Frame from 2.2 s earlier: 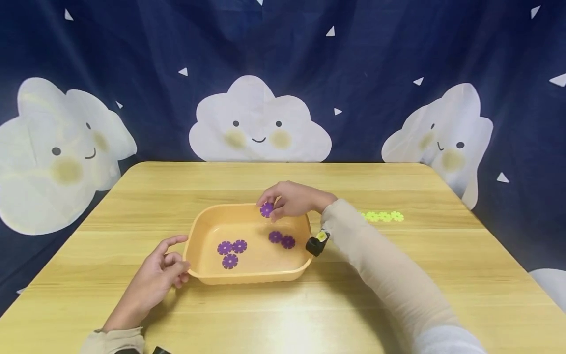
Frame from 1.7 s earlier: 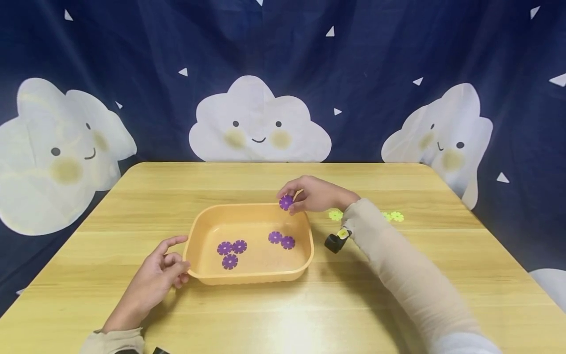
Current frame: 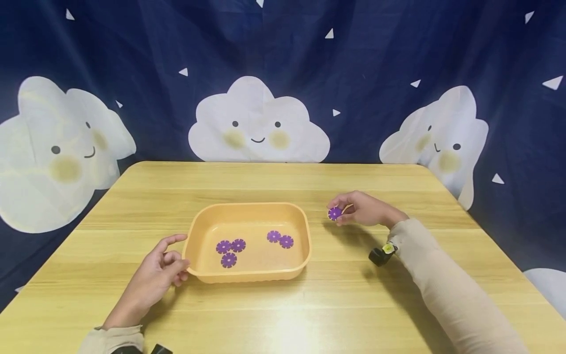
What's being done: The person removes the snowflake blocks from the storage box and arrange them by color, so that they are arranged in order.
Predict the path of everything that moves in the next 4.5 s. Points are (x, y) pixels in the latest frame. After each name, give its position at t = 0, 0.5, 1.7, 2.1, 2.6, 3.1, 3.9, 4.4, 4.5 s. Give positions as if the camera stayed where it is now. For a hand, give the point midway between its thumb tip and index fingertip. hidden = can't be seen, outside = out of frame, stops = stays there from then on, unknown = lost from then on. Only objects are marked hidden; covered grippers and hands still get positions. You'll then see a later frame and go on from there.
purple snowflake block: (334, 213) (337, 225) (339, 237) stops
right hand: (331, 219) (335, 230) (338, 242) (338, 242) (328, 221) (312, 211) (285, 209) (268, 214) (265, 215)

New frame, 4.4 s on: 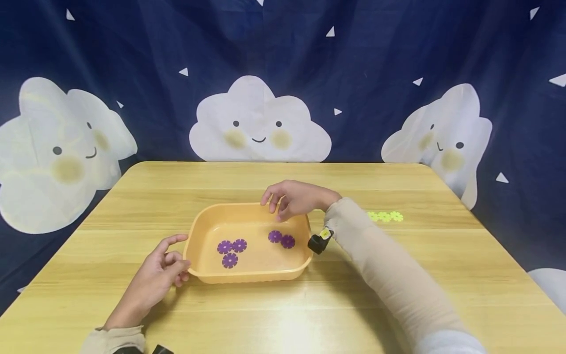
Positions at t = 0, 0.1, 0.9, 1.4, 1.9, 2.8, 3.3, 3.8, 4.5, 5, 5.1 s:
purple snowflake block: (239, 245) (239, 245) (239, 245) (239, 245) (239, 245) (239, 244) (239, 238) (232, 233) (227, 218) (241, 212) (245, 212)
right hand: (269, 215) (266, 215) (244, 228) (237, 241) (239, 244) (240, 246) (240, 243) (227, 236) (222, 222) (235, 216) (240, 215)

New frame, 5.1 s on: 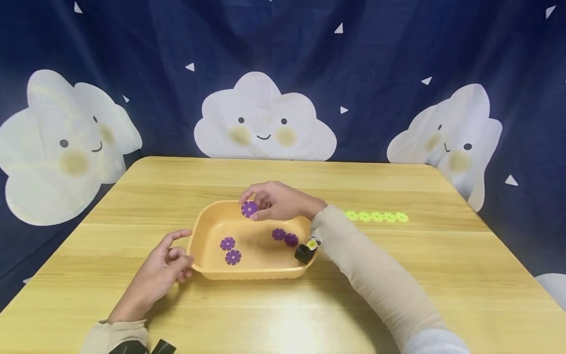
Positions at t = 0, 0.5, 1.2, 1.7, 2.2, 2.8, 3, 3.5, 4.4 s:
purple snowflake block: (249, 209) (278, 204) (311, 204) (328, 208) (341, 214) (354, 224) (356, 228) (359, 234) (359, 237)
right hand: (244, 213) (274, 208) (307, 208) (325, 212) (339, 217) (352, 227) (354, 232) (357, 240) (356, 241)

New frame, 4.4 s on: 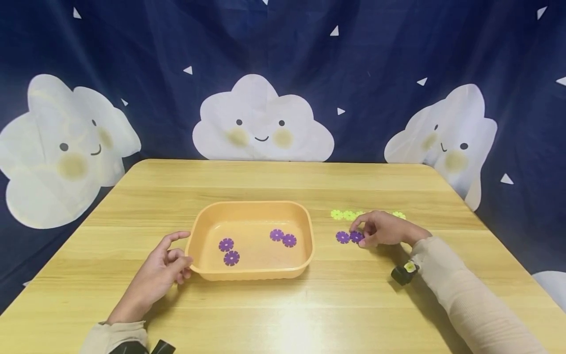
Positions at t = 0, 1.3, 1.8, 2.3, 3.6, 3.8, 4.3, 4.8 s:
purple snowflake block: (226, 245) (226, 245) (226, 245) (226, 245) (226, 245) (225, 244) (241, 238) (241, 238)
right hand: (354, 241) (314, 216) (296, 214) (278, 217) (230, 240) (225, 246) (240, 240) (239, 241)

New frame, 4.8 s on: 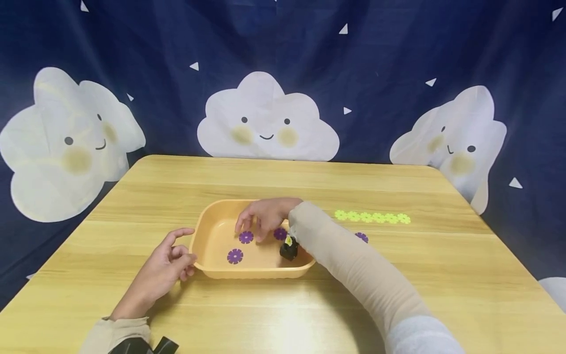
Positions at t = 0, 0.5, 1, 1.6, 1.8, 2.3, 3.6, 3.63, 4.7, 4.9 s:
purple snowflake block: (246, 237) (247, 238) (251, 239) (254, 234) (254, 232) (258, 227) (291, 206) (292, 205) (329, 205) (336, 209)
right hand: (244, 240) (245, 242) (248, 244) (254, 236) (253, 235) (255, 231) (290, 209) (290, 209) (327, 209) (334, 213)

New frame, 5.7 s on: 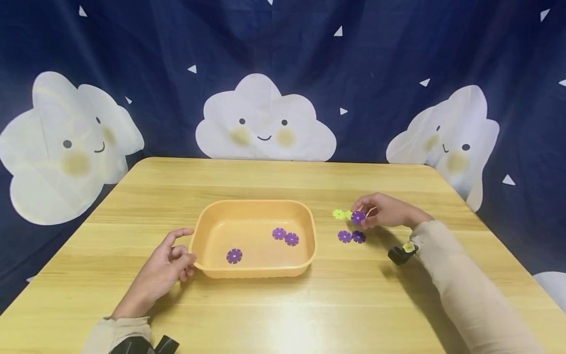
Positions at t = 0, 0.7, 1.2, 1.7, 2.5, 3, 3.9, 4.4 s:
purple snowflake block: (358, 217) (368, 228) (372, 234) (372, 236) (372, 236) (372, 236) (372, 236) hidden
right hand: (357, 220) (368, 233) (370, 239) (370, 239) (365, 231) (348, 221) (318, 209) (298, 208)

